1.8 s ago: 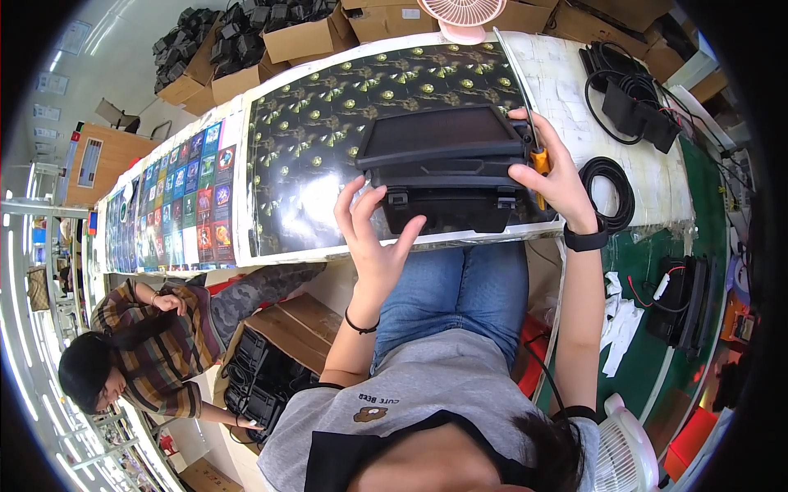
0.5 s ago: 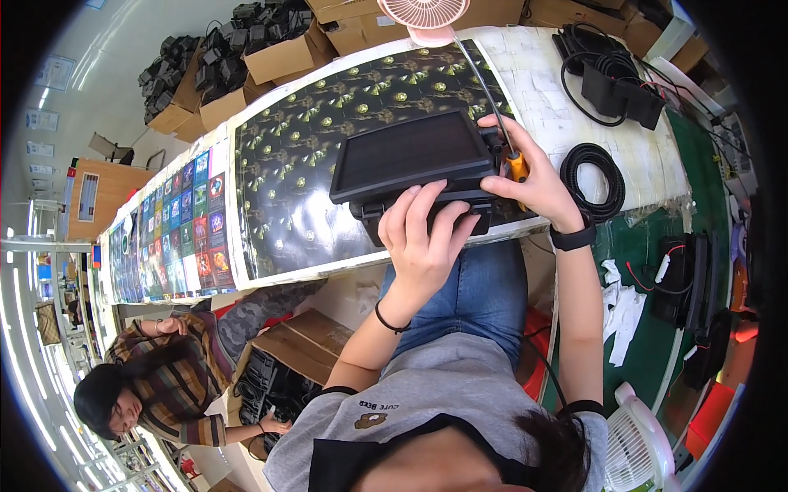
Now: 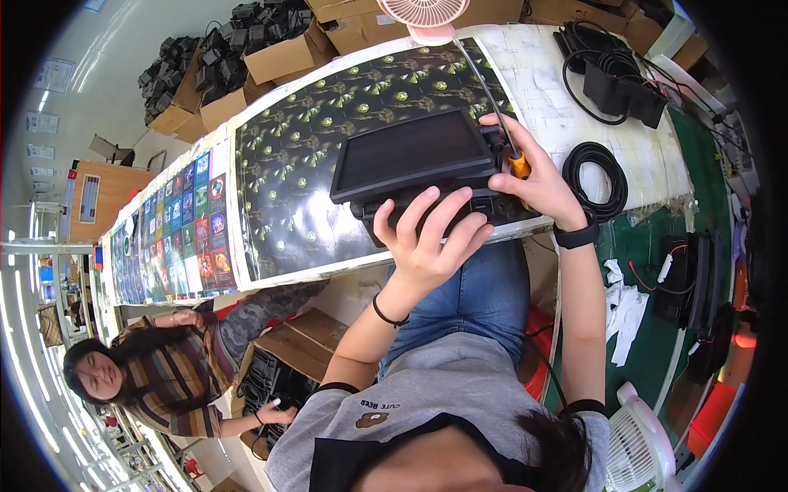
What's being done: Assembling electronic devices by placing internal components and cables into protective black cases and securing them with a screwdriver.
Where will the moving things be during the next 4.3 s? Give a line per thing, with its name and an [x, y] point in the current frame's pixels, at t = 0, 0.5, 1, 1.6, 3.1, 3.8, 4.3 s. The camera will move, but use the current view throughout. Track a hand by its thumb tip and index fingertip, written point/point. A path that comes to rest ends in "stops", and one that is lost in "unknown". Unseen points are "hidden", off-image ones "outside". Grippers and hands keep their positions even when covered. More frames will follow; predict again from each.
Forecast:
black monitor case: [419, 175] [420, 177] [417, 180] [425, 175] [385, 132] [390, 128] [381, 131]
yellow-handled screwdriver: [502, 123] [499, 119] [503, 133] [502, 165] [482, 167] [449, 179] [440, 179]
left hand: [479, 220]/[474, 215] [409, 223]/[387, 224] [383, 218]/[372, 208] [377, 187]/[342, 151] [358, 149]/[349, 124] [378, 131]/[363, 109] [353, 129]/[334, 105]
right hand: [486, 183]/[488, 115] [477, 192]/[484, 115] [478, 195]/[485, 115] [479, 173]/[498, 104] [518, 204]/[497, 160] [487, 217]/[467, 176] [474, 215]/[454, 175]

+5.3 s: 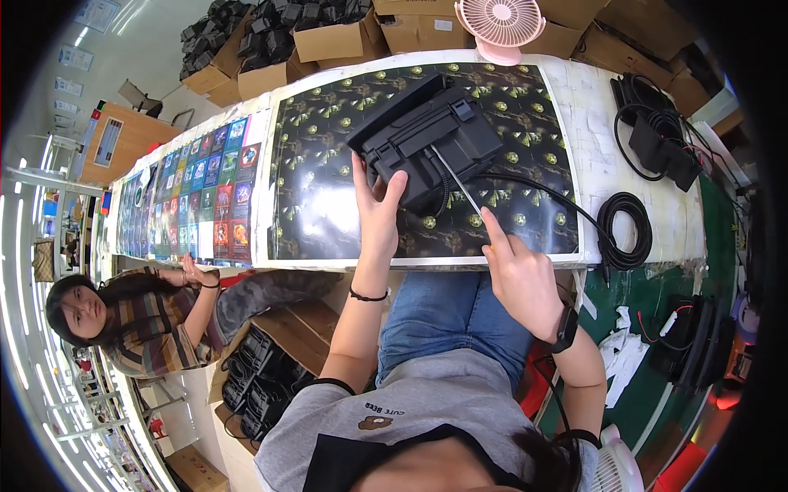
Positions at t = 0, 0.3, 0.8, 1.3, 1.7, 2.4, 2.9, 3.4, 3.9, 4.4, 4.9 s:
black monitor case: [426, 141] [427, 140] [424, 144] [422, 146] [425, 147] [451, 215] [460, 224] [474, 221] [478, 237] [374, 187] [266, 203]
yellow-handled screwdriver: [477, 209] [485, 220] [469, 222] [463, 224] [466, 230] [569, 182] [591, 199] [607, 189] [585, 172] [601, 202] [494, 114]
coiled black cable: [624, 230] [624, 230] [624, 230] [624, 230] [624, 230] [624, 230] [624, 230] [624, 230] [624, 230] [611, 215] [399, 145]
left hand: [402, 172]/[361, 152] [403, 172]/[357, 154] [408, 185]/[352, 167] [405, 189]/[346, 167] [393, 190]/[347, 162] [385, 241]/[370, 183] [370, 210]/[399, 204] [411, 237]/[401, 192] [440, 266]/[383, 199] [346, 224]/[308, 203] [243, 236]/[222, 239]
right hand: [493, 251]/[490, 208] [491, 250]/[484, 211] [485, 263]/[484, 220] [482, 258]/[475, 217] [485, 268]/[478, 229] [530, 201]/[546, 199] [537, 218]/[558, 220] [544, 204]/[573, 215] [560, 201]/[582, 202] [591, 238]/[609, 230] [479, 153]/[495, 150]

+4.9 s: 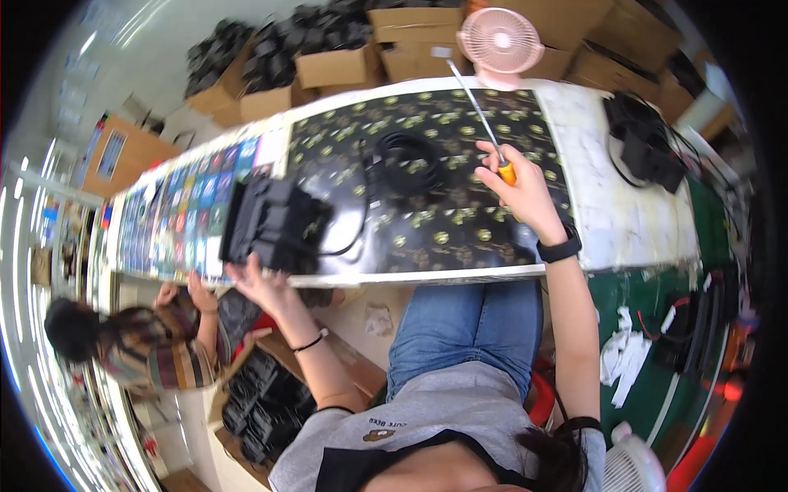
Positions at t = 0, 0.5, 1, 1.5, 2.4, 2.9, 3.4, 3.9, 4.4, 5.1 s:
black monitor case: [273, 225] [246, 210] stops
yellow-handled screwdriver: [491, 135] [643, 138] [625, 165] [469, 203] [549, 197] [568, 212] stops
coiled black cable: [408, 164] [408, 164] [381, 172] [361, 187] stops
black monitor case: [643, 141] [647, 145] [640, 165] [513, 178] [472, 197] [490, 207] stops
coiled black cable: [643, 127] [643, 127] [650, 158] [523, 182] [501, 209] [387, 166] stops
left hand: [252, 256]/[229, 259] [332, 217]/[335, 195] [369, 205]/[370, 188] [434, 212]/[427, 178] [472, 225]/[472, 183] [383, 226]/[383, 204] [460, 270]/[461, 252] [463, 272]/[448, 257] [529, 284]/[545, 272] [494, 280]/[487, 260]
right hand: [479, 172]/[494, 168] [639, 154]/[645, 136] [617, 179]/[628, 167] [482, 237]/[479, 216] [534, 218]/[541, 208] [545, 251]/[561, 232] [544, 252]/[561, 235] [542, 251]/[561, 237] [540, 250]/[559, 236] [542, 246]/[551, 222]

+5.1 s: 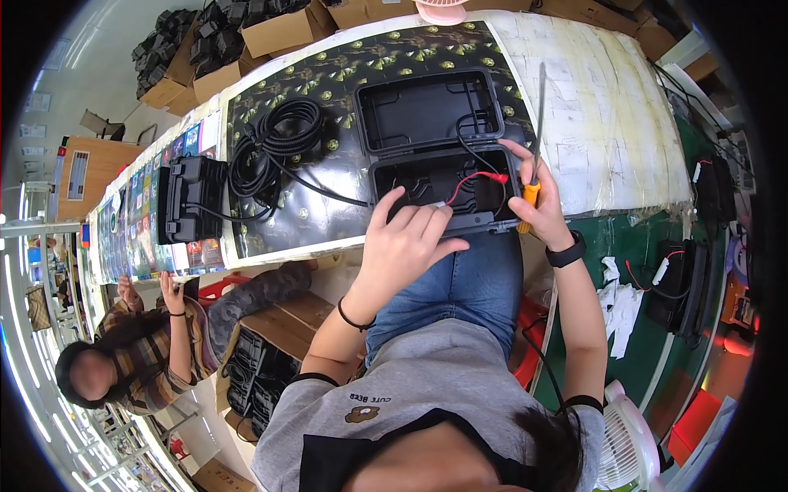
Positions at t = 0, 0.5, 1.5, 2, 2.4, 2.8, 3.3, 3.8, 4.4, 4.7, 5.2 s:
yellow-handled screwdriver: [536, 157] [553, 136] [575, 141] [572, 146] [577, 152] [589, 150] [573, 149] [570, 144] [535, 144] [552, 157] [465, 156]
black monitor case: [440, 156] [458, 182] [464, 164] [459, 168] [461, 170] [454, 171] [453, 165] [450, 166] [445, 158] [446, 156] [433, 138]
red wire with white sleeve: [443, 204] [432, 221] [430, 214] [466, 208] [443, 219] [428, 216] hidden hidden hidden hidden hidden
left hand: [455, 235]/[444, 214] [442, 265]/[453, 244] [432, 244]/[359, 179] [472, 273]/[466, 218] [465, 284]/[459, 236] [423, 241]/[350, 192] [415, 198]/[382, 182] [418, 227]/[385, 174] [432, 220]/[403, 184] [430, 220]/[401, 187] [427, 188]/[404, 138]
right hand: [509, 194]/[518, 166] [519, 168]/[541, 154] [522, 180]/[546, 132] [519, 189]/[549, 128] [519, 192]/[549, 133] [534, 204]/[559, 146] [523, 190]/[537, 151] [523, 185]/[534, 145] [512, 181]/[532, 160] [505, 191]/[509, 160] [486, 165]/[495, 117]

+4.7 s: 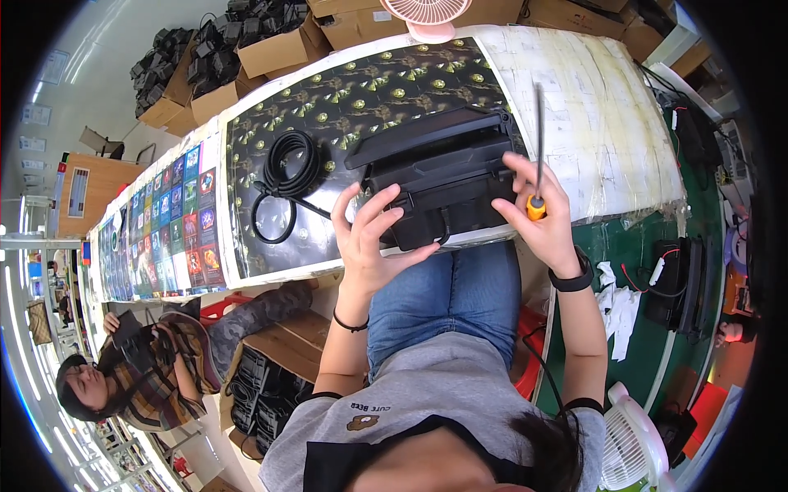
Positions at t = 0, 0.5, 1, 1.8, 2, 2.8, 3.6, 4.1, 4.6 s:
yellow-handled screwdriver: [539, 170] [455, 175] [576, 113] [688, 137] [687, 132] [594, 103] [640, 109] [621, 137] [705, 173]
black monitor case: [437, 176] [425, 159] [424, 143] [412, 163] [419, 163] [434, 148] [419, 143] [432, 142] [431, 139]
black monitor case: [696, 138] [696, 138] [696, 138] [689, 127] [686, 126] [653, 145] [647, 142] [655, 159] [683, 188]
left hand: [426, 238]/[396, 208] [420, 207]/[397, 160] [410, 192]/[389, 151] [393, 227]/[367, 176] [399, 223]/[372, 170] [419, 203]/[393, 159] [420, 195]/[390, 155] stops
right hand: [496, 205]/[498, 176] [476, 182]/[482, 135] [562, 127]/[563, 113] [685, 146]/[696, 145] [682, 142]/[692, 145] [599, 127]/[616, 136] [607, 138]/[623, 121] [619, 170]/[633, 166] [695, 171]/[700, 180]

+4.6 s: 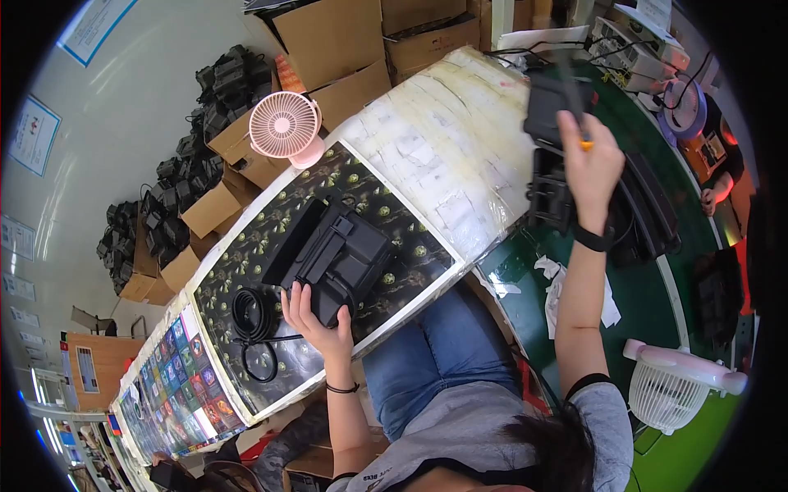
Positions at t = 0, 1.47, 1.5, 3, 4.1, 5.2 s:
yellow-handled screwdriver: [576, 108] [434, 165] [430, 176] [386, 261] [376, 282] [374, 290]
black monitor case: [332, 256] [330, 259] [327, 259] [311, 247] [307, 256] [299, 257]
black monitor case: [557, 148] [441, 144] stops
left hand: [345, 301]/[303, 286] [346, 300]/[309, 282] [344, 302]/[308, 283] [307, 241]/[288, 227] [313, 293]/[278, 280] [319, 288]/[277, 280]
right hand: [563, 117]/[577, 118] [431, 188]/[428, 178] [434, 199]/[429, 190] [429, 275]/[403, 252] [411, 302]/[387, 281] [404, 309]/[386, 286]

